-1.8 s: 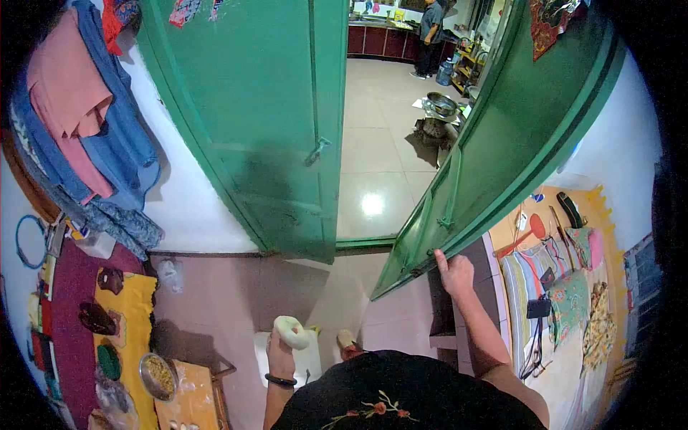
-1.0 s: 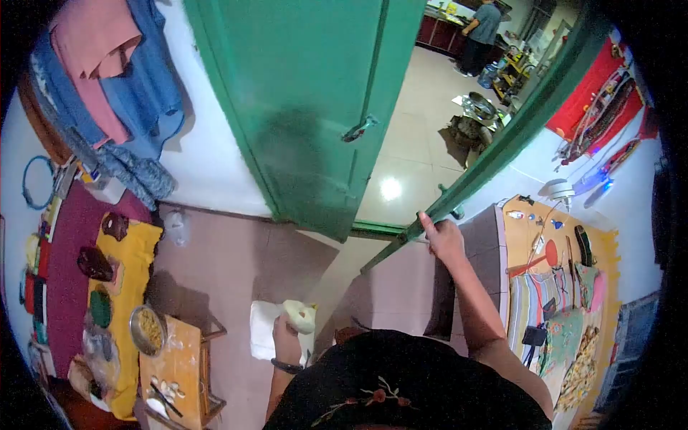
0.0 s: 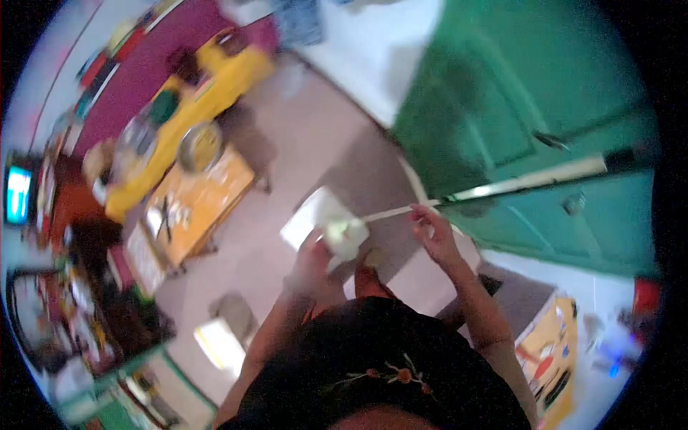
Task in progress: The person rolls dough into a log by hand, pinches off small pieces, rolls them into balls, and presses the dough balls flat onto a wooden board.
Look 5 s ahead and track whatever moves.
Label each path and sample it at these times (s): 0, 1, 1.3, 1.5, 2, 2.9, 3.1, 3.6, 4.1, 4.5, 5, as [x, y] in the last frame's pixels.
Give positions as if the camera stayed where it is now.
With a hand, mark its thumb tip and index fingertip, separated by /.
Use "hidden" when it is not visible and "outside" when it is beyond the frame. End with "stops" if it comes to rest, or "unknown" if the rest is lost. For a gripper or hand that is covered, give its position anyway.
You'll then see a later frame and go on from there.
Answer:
large piece of white dough: [342, 233] [157, 259] [147, 249] [155, 228] [129, 201] [158, 189] [167, 186] [185, 193] [191, 193] stops
left hand: [330, 242]/[340, 232] [161, 266]/[157, 257] [133, 246]/[137, 238] [128, 230]/[149, 215] [130, 214]/[132, 206] [146, 185]/[151, 194] [155, 185]/[163, 189] [178, 186]/[174, 200] [175, 192]/[178, 193] [180, 197]/[184, 189] [183, 194]/[183, 196]
right hand: [410, 230]/[413, 206] [149, 256]/[158, 227] [152, 248]/[157, 228] [159, 241]/[166, 227] [123, 197]/[127, 200] [161, 199]/[169, 197] [173, 193]/[168, 187] [197, 203]/[194, 198] [200, 196]/[197, 194] [214, 199]/[207, 194] [204, 202]/[202, 197]

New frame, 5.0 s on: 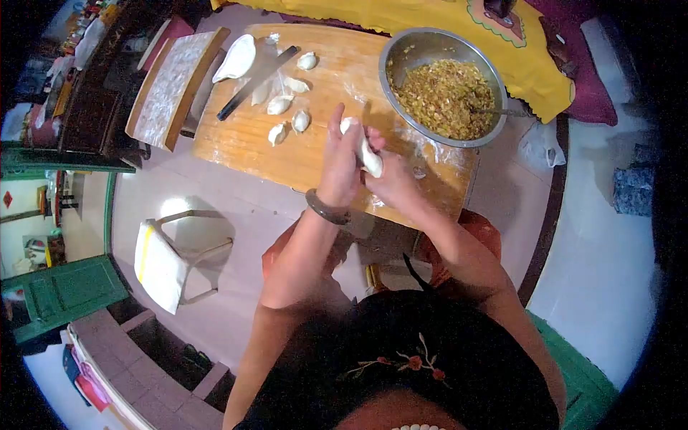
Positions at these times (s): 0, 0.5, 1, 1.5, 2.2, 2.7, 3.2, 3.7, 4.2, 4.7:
large piece of white dough: [363, 148] [347, 158] [344, 158] [342, 159] [392, 181] [396, 180] [396, 190] [397, 158] [364, 163] [354, 149]
steel bowl of filling: [443, 87] [443, 87] [444, 84] [368, 43] [361, 40] stops
left hand: [354, 117]/[339, 108] [341, 121]/[335, 108] [342, 129]/[342, 117] [345, 131]/[340, 116] [402, 149]/[412, 131] [390, 148]/[394, 166] [397, 151]/[402, 160] [326, 121]/[357, 145] [414, 165]/[407, 135] [398, 126]/[385, 98]
right hand: [359, 174]/[366, 157] [462, 158]/[451, 154] [474, 130]/[469, 130] [405, 71]/[406, 73] [397, 143]/[391, 125] [396, 145]/[397, 134] [398, 150]/[394, 147] [462, 100]/[441, 109] [412, 150]/[406, 123] [391, 112]/[397, 90]

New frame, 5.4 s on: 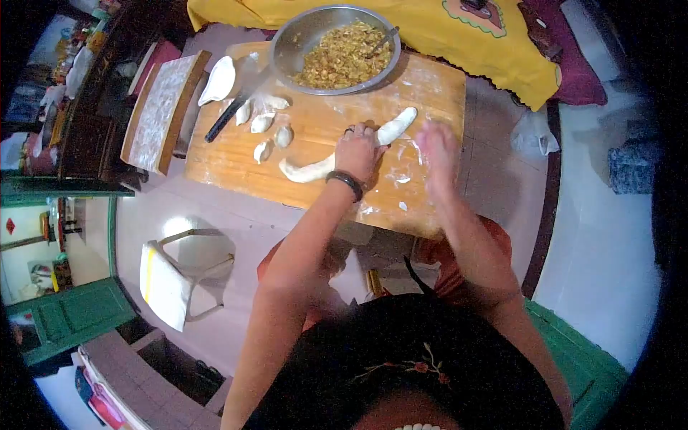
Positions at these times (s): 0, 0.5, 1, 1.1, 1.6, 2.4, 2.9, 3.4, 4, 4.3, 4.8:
large piece of white dough: [349, 154] [352, 171] [361, 174] [364, 173] [364, 176] [363, 166] [354, 159] [348, 165] [355, 179] [354, 154] [352, 155]
left hand: [386, 147]/[373, 131] [387, 164]/[369, 160] [381, 176]/[369, 160] [380, 177]/[369, 160] [382, 179]/[370, 160] [368, 176]/[354, 160] [356, 170]/[343, 152] [404, 168]/[382, 135] [398, 204]/[392, 168] [390, 138]/[371, 109] [390, 144]/[375, 113]
right hand: [426, 124]/[421, 121] [385, 118]/[388, 133] [402, 107]/[401, 119] [406, 109]/[404, 120] [414, 105]/[414, 117] [427, 98]/[426, 111] [440, 91]/[436, 105] [387, 145]/[379, 120] [404, 191]/[394, 155] [380, 119]/[383, 90] [392, 129]/[390, 101]

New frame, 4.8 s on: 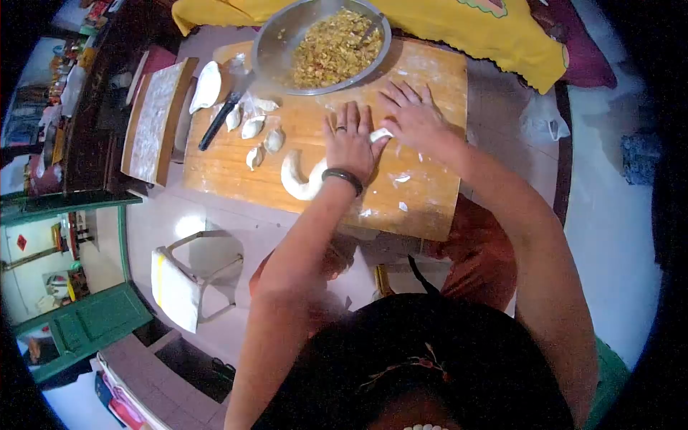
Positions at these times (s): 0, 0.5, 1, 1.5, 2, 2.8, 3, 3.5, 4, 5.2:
large piece of white dough: [346, 156] [345, 159] [335, 178] [320, 185] [318, 189] [321, 186] [319, 187] [321, 187] [317, 190] [324, 187]
small dough piece: hidden hidden hidden hidden hidden hidden hidden hidden [412, 96] [382, 100]
left hand: [385, 141]/[367, 109] [426, 132]/[421, 119] [392, 140]/[407, 156] [370, 157]/[386, 174] [370, 157]/[389, 174] [341, 140]/[371, 139] [345, 140]/[380, 143] [362, 144]/[386, 170] [340, 138]/[366, 148] [370, 148]/[388, 170]
right hand: [387, 124]/[383, 94] [434, 129]/[430, 117] [393, 157]/[395, 143] [366, 169]/[365, 160] [366, 173]/[371, 176] [394, 111]/[391, 106] [357, 169]/[351, 158] [362, 167]/[364, 162] [397, 95]/[400, 79] [367, 169]/[372, 165]

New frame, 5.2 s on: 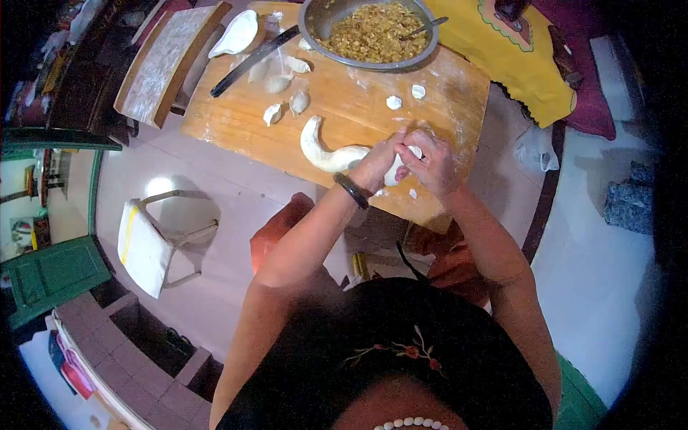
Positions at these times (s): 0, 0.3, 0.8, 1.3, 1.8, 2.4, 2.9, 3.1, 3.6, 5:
small dough piece: hidden [427, 135] [409, 110] stops
small dough piece: hidden hidden hidden hidden hidden hidden [435, 123] [441, 103] [429, 102] [429, 102]
left hand: [404, 130]/[416, 155] [411, 138]/[417, 154] [377, 113]/[409, 123] [402, 140]/[411, 157] [380, 119]/[405, 148] [388, 123]/[407, 151] [407, 137]/[412, 160] [400, 134]/[414, 155] [367, 104]/[413, 127] [392, 125]/[403, 119]
right hand: [399, 148]/[404, 146] [416, 132]/[419, 127] [393, 147]/[394, 120] [397, 147]/[403, 144] [427, 112]/[432, 101] [394, 150]/[396, 138] [424, 121]/[425, 113] [439, 94]/[442, 83] [384, 157]/[387, 135] [396, 136]/[395, 117]

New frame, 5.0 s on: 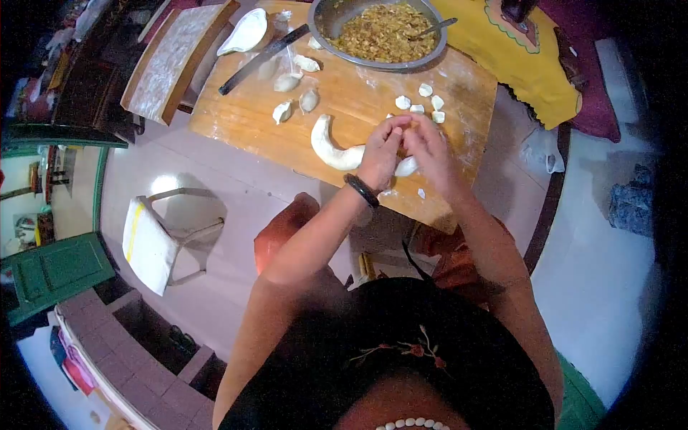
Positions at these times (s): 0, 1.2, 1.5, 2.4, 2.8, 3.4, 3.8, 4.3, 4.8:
large piece of white dough: [350, 158] [355, 156] [355, 159] [359, 164] [362, 164] [360, 163] [367, 163] [377, 166] [376, 163]
small dough piece: hidden hidden hidden hidden hidden [460, 126] [440, 132] stops
left hand: [401, 125]/[412, 118] [413, 127]/[417, 149] [410, 138]/[414, 160] [388, 117]/[402, 109] [410, 129]/[420, 152] [407, 136]/[416, 158] [421, 140]/[430, 138] [411, 145]/[413, 121] [421, 181]/[433, 155]
right hand: [406, 136]/[405, 117] [414, 150]/[416, 139] [407, 146]/[411, 138] [417, 143]/[418, 127] [410, 153]/[415, 145] [448, 120]/[450, 116] [456, 130]/[458, 119] [426, 155]/[427, 141] [430, 179]/[429, 162]

